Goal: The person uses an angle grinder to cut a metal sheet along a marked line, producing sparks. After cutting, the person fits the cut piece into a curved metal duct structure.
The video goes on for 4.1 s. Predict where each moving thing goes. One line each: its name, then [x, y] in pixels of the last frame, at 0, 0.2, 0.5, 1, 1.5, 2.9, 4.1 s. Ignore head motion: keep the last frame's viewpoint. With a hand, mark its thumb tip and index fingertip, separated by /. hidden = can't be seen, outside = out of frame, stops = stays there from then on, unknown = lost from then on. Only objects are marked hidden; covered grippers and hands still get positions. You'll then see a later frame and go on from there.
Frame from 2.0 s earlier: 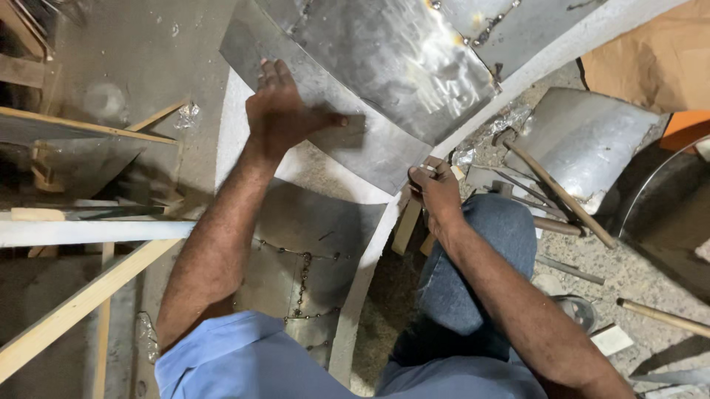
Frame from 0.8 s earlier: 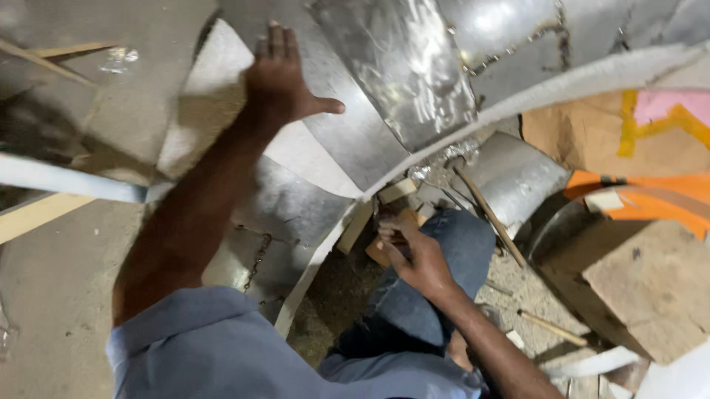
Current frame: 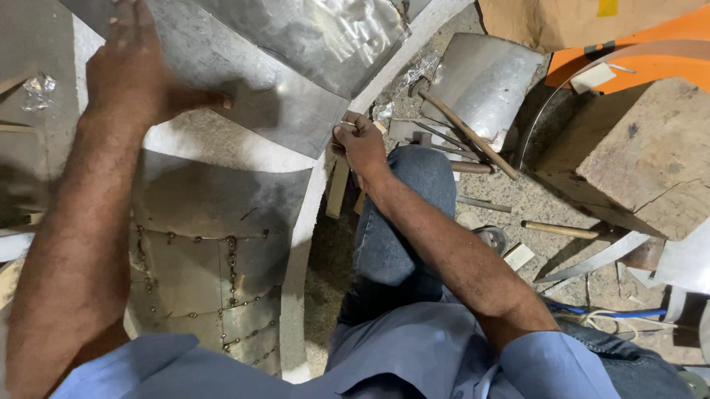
curved sheet metal strip: [222, 72] [224, 74] [225, 71] [222, 69] [207, 62] [209, 54] [212, 54]
small metal marking tool: [347, 126] [346, 129] [345, 130] [342, 132] [346, 128] [351, 142] [342, 154]
left hand: [229, 112]/outside [227, 114]/outside [226, 113]/outside [221, 111]/outside [237, 115]/[142, 12] [200, 78]/[107, 1] [207, 70]/outside
right hand: [332, 121]/[333, 111] [331, 123]/[332, 117] [331, 124]/[333, 116] [334, 127]/[333, 119] [337, 124]/[339, 115] [344, 126]/[344, 119] [343, 124]/[341, 123]

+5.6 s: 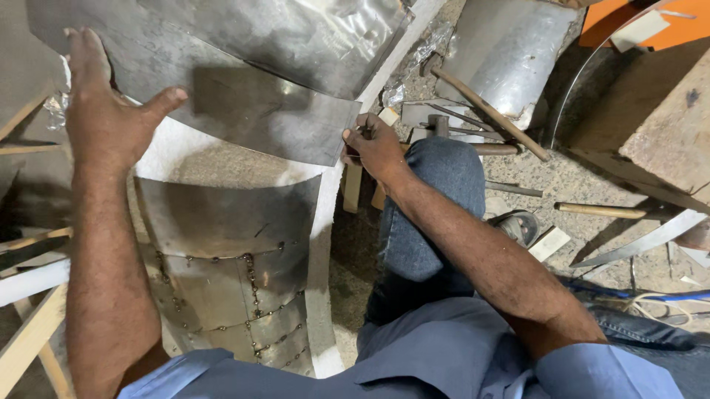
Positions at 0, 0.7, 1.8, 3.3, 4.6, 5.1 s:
curved sheet metal strip: [200, 83] [202, 76] [220, 86] [202, 52] [212, 75] [213, 55]
left hand: [184, 100]/[85, 35] [237, 106]/[107, 33] [232, 100]/[125, 36] [249, 76]/[126, 13] [224, 110]/[114, 18] [227, 96]/[116, 4]
right hand: [344, 129]/[349, 128] [340, 126]/[343, 123] [339, 134]/[344, 119] [386, 219]/[382, 210] [387, 222]/[384, 210] [394, 219]/[392, 207]

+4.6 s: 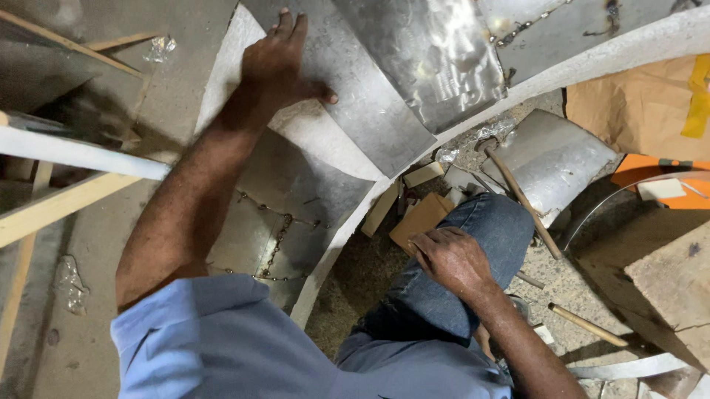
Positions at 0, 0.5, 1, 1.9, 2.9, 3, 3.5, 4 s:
curved sheet metal strip: [338, 78] [346, 65] [345, 64] [342, 63] [343, 65] [343, 65] [343, 64] [333, 65]
right hand: [415, 249]/[417, 239] [423, 249]/[426, 238] [488, 296]/[513, 270] [499, 349]/[513, 324] [492, 359]/[504, 317] [494, 357]/[511, 317] [484, 344]/[502, 312] [466, 335]/[484, 301]

